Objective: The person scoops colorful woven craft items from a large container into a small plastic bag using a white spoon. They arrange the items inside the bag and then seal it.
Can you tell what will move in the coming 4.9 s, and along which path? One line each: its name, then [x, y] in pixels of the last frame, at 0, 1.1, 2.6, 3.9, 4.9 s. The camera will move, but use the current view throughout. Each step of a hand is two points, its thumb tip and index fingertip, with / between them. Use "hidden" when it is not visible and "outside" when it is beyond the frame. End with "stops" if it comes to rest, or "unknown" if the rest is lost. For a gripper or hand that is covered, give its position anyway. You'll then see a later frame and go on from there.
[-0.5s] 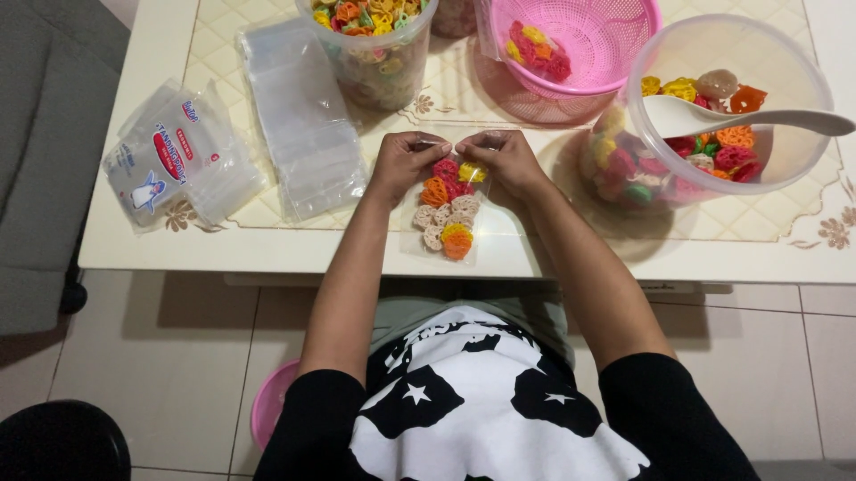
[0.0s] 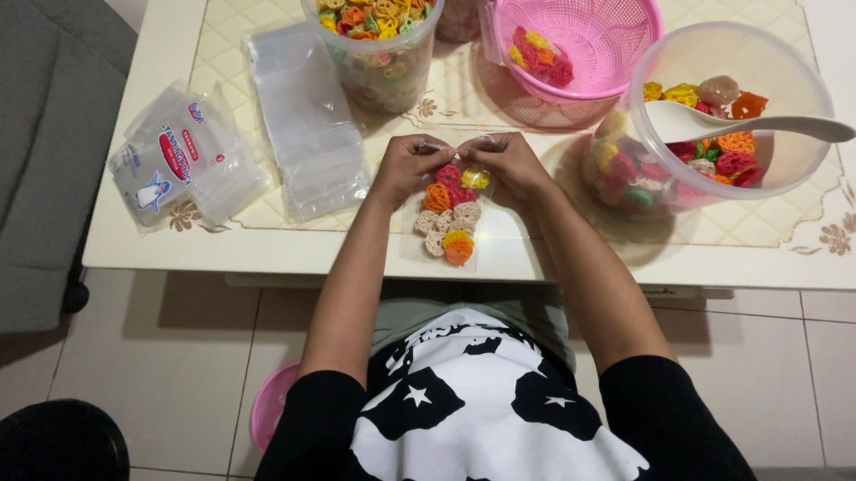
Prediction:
left hand: [458, 154]/[454, 147] [436, 134]/[441, 140] [446, 137]/[444, 138] [424, 124]/[443, 135] [445, 135]/[446, 139]
right hand: [457, 153]/[460, 150] [469, 135]/[468, 144] [456, 142]/[459, 146] [466, 119]/[462, 137] [461, 141]/[463, 135]

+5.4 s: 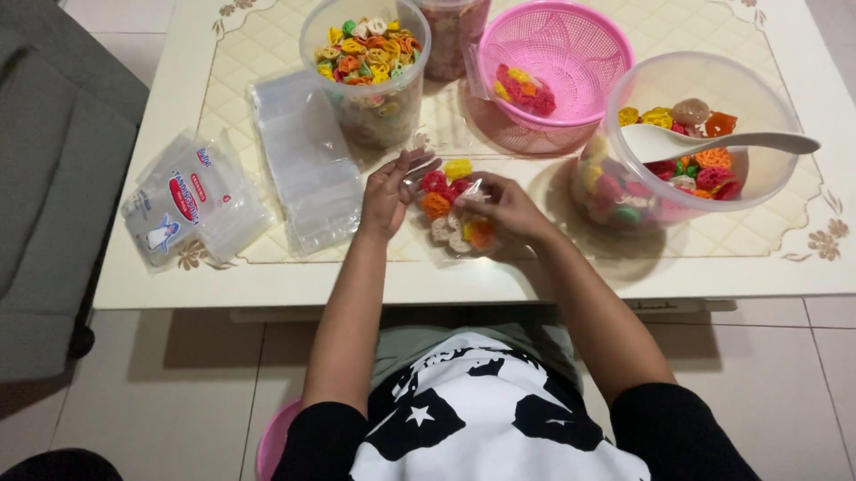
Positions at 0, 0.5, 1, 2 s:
small clear plastic bag of colorful woven pieces: [456, 208] [559, 16] [528, 75] [528, 75]
left hand: [409, 148]/[423, 148] [399, 146]/[430, 148] [404, 151]/[436, 153] [323, 209]/[314, 188]
right hand: [455, 204]/[459, 180] [557, 28]/outside [510, 112]/[525, 67] [588, 149]/[604, 134]

